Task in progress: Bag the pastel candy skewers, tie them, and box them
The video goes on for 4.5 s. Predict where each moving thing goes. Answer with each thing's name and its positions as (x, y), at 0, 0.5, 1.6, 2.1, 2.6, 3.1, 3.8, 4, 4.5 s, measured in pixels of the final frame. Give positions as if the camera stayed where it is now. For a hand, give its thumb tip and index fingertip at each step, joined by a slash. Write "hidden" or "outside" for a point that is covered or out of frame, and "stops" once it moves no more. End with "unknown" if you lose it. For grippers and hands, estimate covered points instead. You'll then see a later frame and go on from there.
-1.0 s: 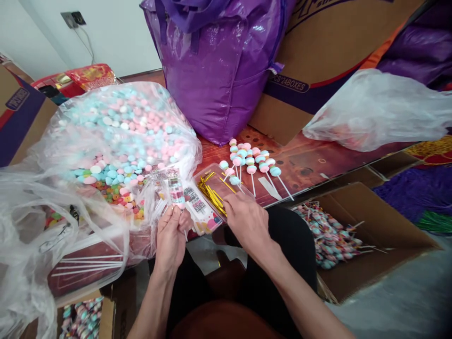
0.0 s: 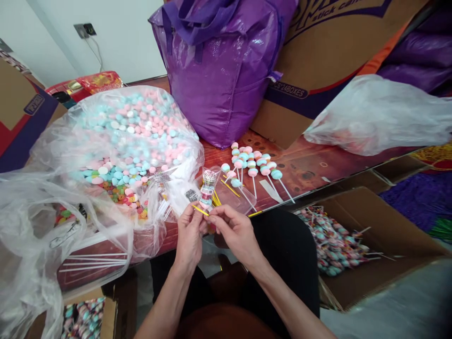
pastel candy skewer in printed wrapper: (208, 191) (221, 192) (232, 197) (216, 191) (212, 191) (212, 191) (212, 191) (209, 191) (198, 245)
gold twist tie: (202, 211) (210, 213) (221, 218) (220, 213) (217, 214) (213, 214) (213, 211) (210, 210) (218, 209)
left hand: (205, 205)/(203, 206) (215, 213)/(213, 212) (225, 219)/(226, 212) (217, 210)/(218, 211) (214, 208)/(215, 214) (213, 209)/(214, 211) (213, 210)/(210, 213) (211, 210)/(209, 213) (186, 202)/(207, 213)
right hand: (210, 216)/(210, 222) (218, 211)/(218, 219) (227, 214)/(227, 221) (220, 217)/(222, 227) (219, 214)/(217, 215) (215, 218)/(217, 227) (220, 217)/(208, 214) (219, 217)/(206, 215) (224, 210)/(218, 219)

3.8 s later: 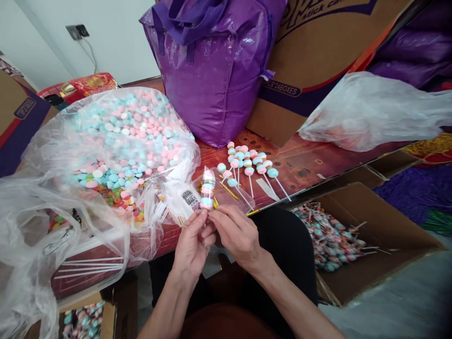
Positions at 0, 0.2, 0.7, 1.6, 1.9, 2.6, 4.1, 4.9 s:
pastel candy skewer in printed wrapper: (208, 192) (204, 192) (193, 247) (219, 204) (224, 199) hidden hidden hidden
gold twist tie: (208, 212) (206, 211) (213, 210) (225, 221) (239, 228) hidden hidden hidden
clear printed candy wrapper: hidden hidden hidden hidden hidden hidden (221, 209) (227, 220)
left hand: (208, 211)/(206, 214) (207, 211)/(205, 214) (180, 205)/(202, 215) (222, 219)/(225, 221) (239, 223)/(238, 225) (190, 203)/(186, 206) (210, 209)/(212, 212) (214, 209)/(218, 217)
right hand: (215, 218)/(204, 215) (214, 218)/(202, 216) (219, 211)/(214, 220) (231, 223)/(227, 231) (234, 236)/(229, 243) (293, 230)/(283, 225) (232, 213)/(231, 232) (239, 225)/(243, 244)

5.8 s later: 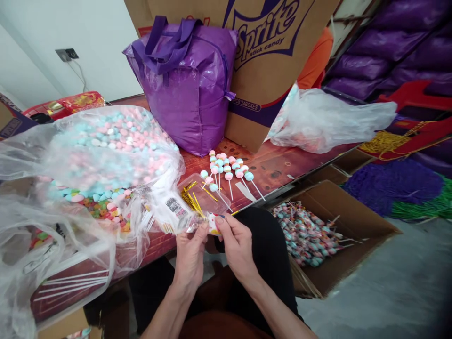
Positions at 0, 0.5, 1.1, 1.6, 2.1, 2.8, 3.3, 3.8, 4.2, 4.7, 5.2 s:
clear printed candy wrapper: (201, 223) (184, 224) (168, 209) (167, 209) (171, 205) (175, 209) (177, 210) (178, 214) (175, 213) (162, 207) (158, 203)
pastel candy skewer: hidden hidden hidden (211, 168) (209, 208) (192, 216) (185, 213) (179, 215) (176, 214) (165, 209) (159, 206)
left hand: (208, 223)/(207, 222) (185, 213)/(184, 216) (160, 203)/(163, 210) (162, 202)/(163, 206) (164, 201)/(164, 207) (170, 203)/(173, 206) (174, 205)/(176, 207) (180, 213)/(183, 209) (179, 215)/(182, 211) (178, 222)/(184, 218) (167, 220)/(170, 218)
right hand: (217, 217)/(219, 235) (209, 215)/(219, 232) (205, 174)/(213, 177) (225, 184)/(222, 191) (238, 220)/(233, 222) (215, 224)/(212, 231) (207, 227)/(203, 235) (198, 235)/(197, 246) (193, 235)/(192, 247) (182, 226)/(181, 240) (195, 206)/(195, 210)

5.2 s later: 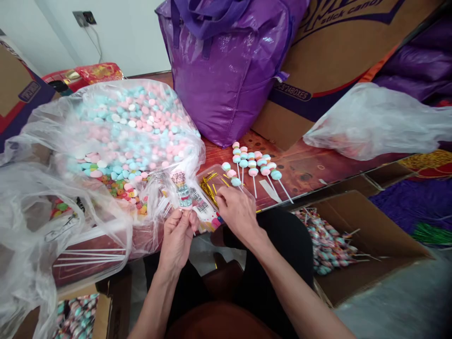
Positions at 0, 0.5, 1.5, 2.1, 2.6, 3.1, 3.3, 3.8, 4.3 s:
clear printed candy wrapper: (182, 190) (188, 187) (191, 182) (195, 178) (202, 174) (200, 171) (204, 171) (220, 185) (227, 192)
pastel candy skewer: (184, 194) (188, 191) (191, 185) (195, 180) (201, 178) (199, 175) (203, 175) (219, 189) (226, 194)
gold twist tie: hidden hidden hidden hidden hidden hidden (215, 194) (215, 206) (221, 214)
left hand: (192, 210)/(194, 208) (193, 207)/(190, 207) (197, 198)/(188, 199) (199, 192)/(191, 195) (208, 191)/(200, 192) (202, 185)/(198, 192) (205, 189)/(201, 193) (216, 199)/(208, 205) (224, 208)/(217, 213)
right hand: (217, 198)/(215, 202) (221, 192)/(218, 196) (223, 192)/(219, 196) (221, 193)/(215, 197) (219, 194)/(212, 200) (228, 192)/(221, 188) (221, 195)/(216, 194) (221, 205)/(218, 210) (224, 211)/(223, 215)

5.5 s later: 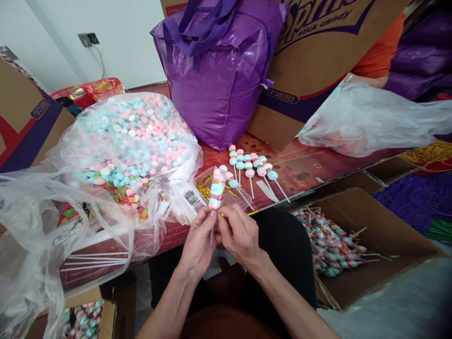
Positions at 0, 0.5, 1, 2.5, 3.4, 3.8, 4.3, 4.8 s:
clear printed candy wrapper: (217, 190) (196, 227) (199, 200) hidden hidden hidden hidden hidden
pastel candy skewer: (216, 194) (196, 227) (204, 204) hidden hidden hidden hidden hidden
gold twist tie: (222, 215) (208, 218) (221, 220) hidden hidden hidden hidden hidden
clear printed candy wrapper: hidden hidden hidden (211, 214) (229, 208) (230, 214) stops
left hand: (217, 212)/(216, 211) (185, 215)/(201, 231) (219, 215)/(225, 228) (206, 210)/(203, 217) (225, 218)/(230, 221) (223, 215)/(225, 222) (220, 217)/(215, 235) (221, 213)/(220, 212)
right hand: (222, 216)/(212, 216) (211, 217)/(204, 224) (229, 222)/(218, 229) (222, 212)/(222, 206) (240, 207)/(241, 216) (243, 209)/(240, 216) (241, 210)/(240, 217) (239, 212)/(241, 222)

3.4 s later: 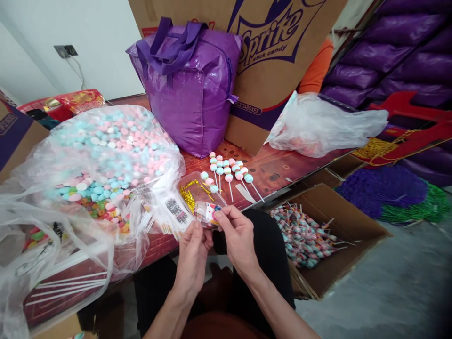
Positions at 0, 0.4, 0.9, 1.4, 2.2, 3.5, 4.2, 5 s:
clear printed candy wrapper: (206, 213) (207, 219) (208, 218) (207, 219) (193, 223) hidden (172, 210) (178, 200)
left hand: (201, 223)/(208, 226) (200, 221)/(204, 227) (198, 223)/(196, 241) (199, 219)/(199, 218) (190, 219)/(186, 218) unknown
right hand: (217, 211)/(219, 220) (219, 213)/(218, 219) (217, 214)/(217, 221) (215, 216)/(218, 226) (209, 219)/(214, 230) (223, 199)/(225, 218) (224, 196)/(222, 199) (240, 207)/(237, 211)

